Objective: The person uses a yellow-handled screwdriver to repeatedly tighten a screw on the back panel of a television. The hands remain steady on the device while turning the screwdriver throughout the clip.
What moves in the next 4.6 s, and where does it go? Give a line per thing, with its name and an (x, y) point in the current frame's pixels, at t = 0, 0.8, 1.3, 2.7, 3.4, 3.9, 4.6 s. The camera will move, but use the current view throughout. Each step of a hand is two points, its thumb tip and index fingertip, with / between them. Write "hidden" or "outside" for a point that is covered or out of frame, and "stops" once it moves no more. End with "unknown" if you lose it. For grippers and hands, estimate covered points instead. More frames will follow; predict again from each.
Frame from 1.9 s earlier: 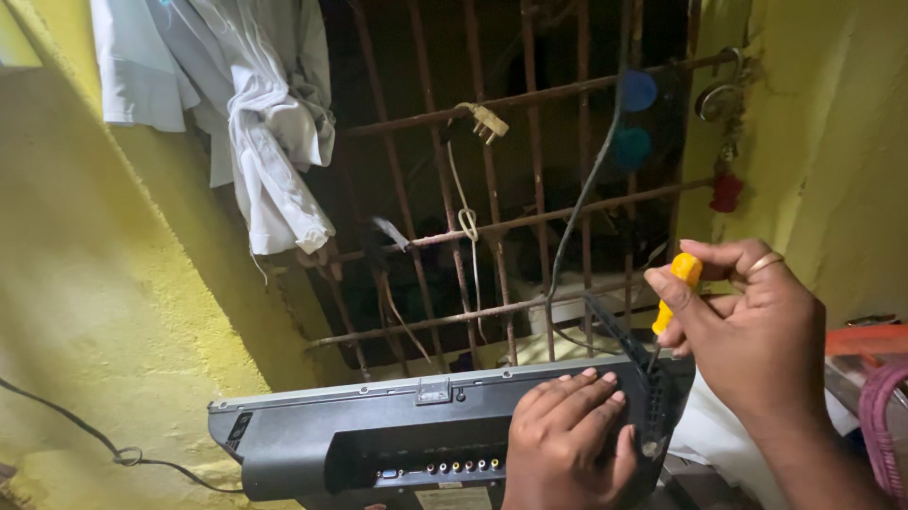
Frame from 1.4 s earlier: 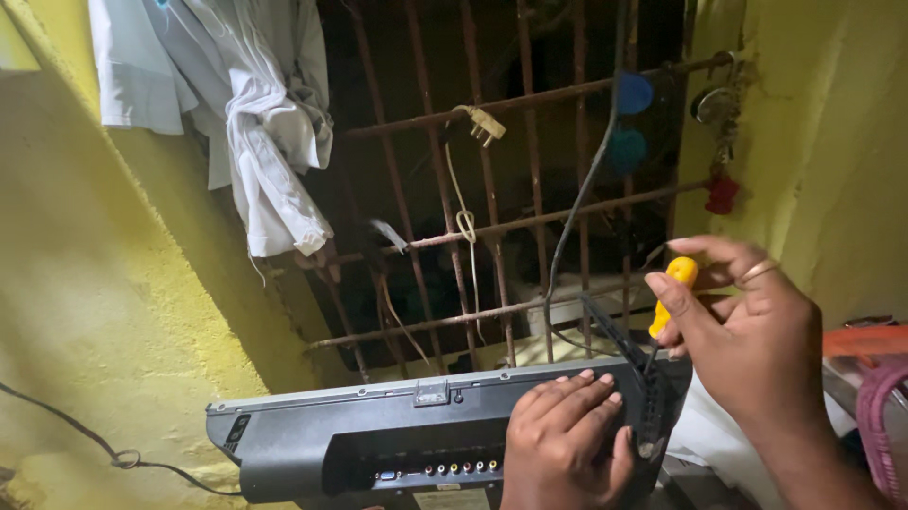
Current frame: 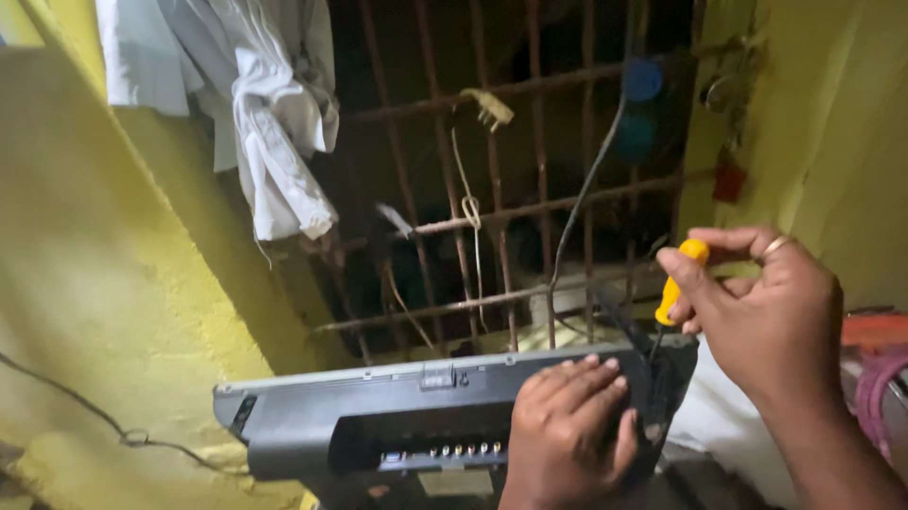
left hand: (624, 415)/(619, 386) (625, 412)/(619, 386) (624, 409)/(618, 384) (625, 412)/(619, 379) (624, 409)/(618, 378) (623, 408)/(617, 376) (640, 430)/(609, 362)
right hand: (675, 258)/(697, 246) (650, 263)/(680, 243) (669, 255)/(665, 227) (684, 265)/(685, 234) (671, 264)/(660, 241) (661, 262)/(671, 240) (657, 268)/(676, 243)

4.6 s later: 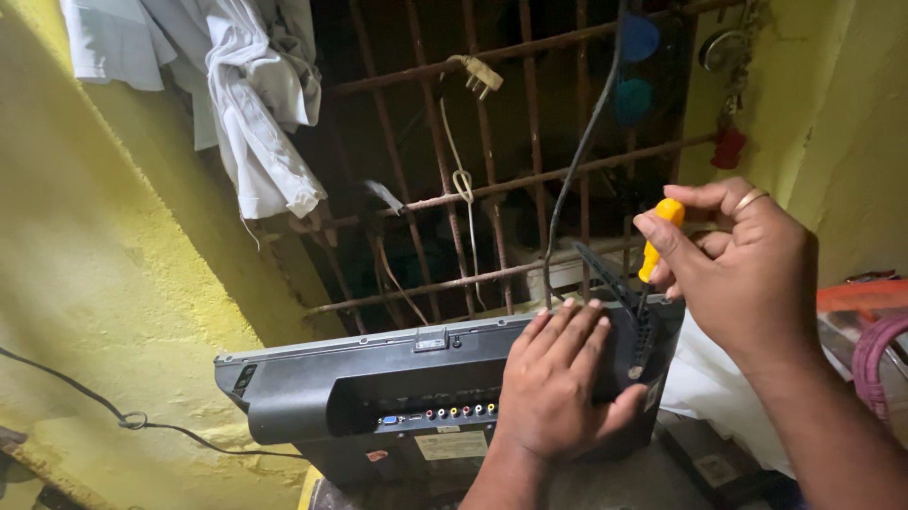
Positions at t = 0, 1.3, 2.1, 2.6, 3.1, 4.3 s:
left hand: (632, 387)/(601, 321) (637, 394)/(606, 320) (641, 394)/(631, 316) (635, 391)/(631, 316) (633, 397)/(622, 342) (622, 399)/(622, 361)

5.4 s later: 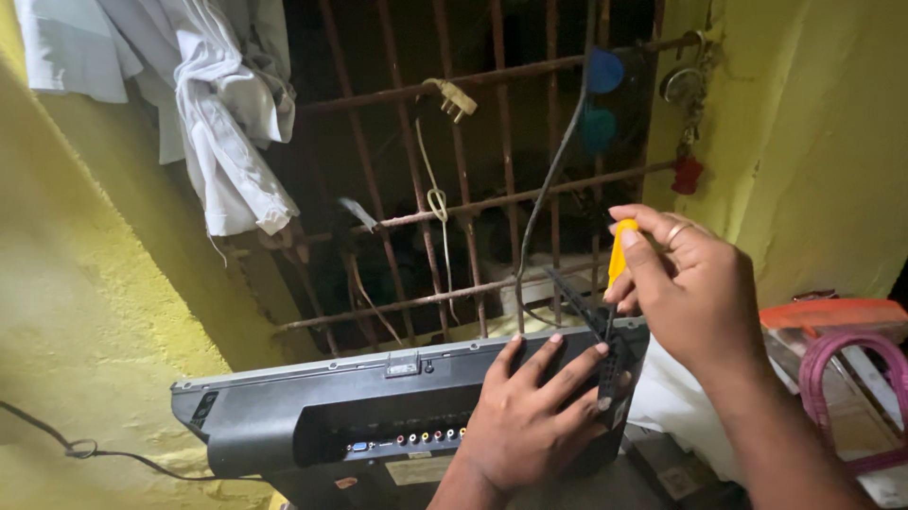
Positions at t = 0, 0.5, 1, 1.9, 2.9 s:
right hand: (626, 236)/(613, 213) (604, 244)/(622, 217) (618, 245)/(625, 233) (606, 245)/(629, 230) (620, 241)/(620, 220)

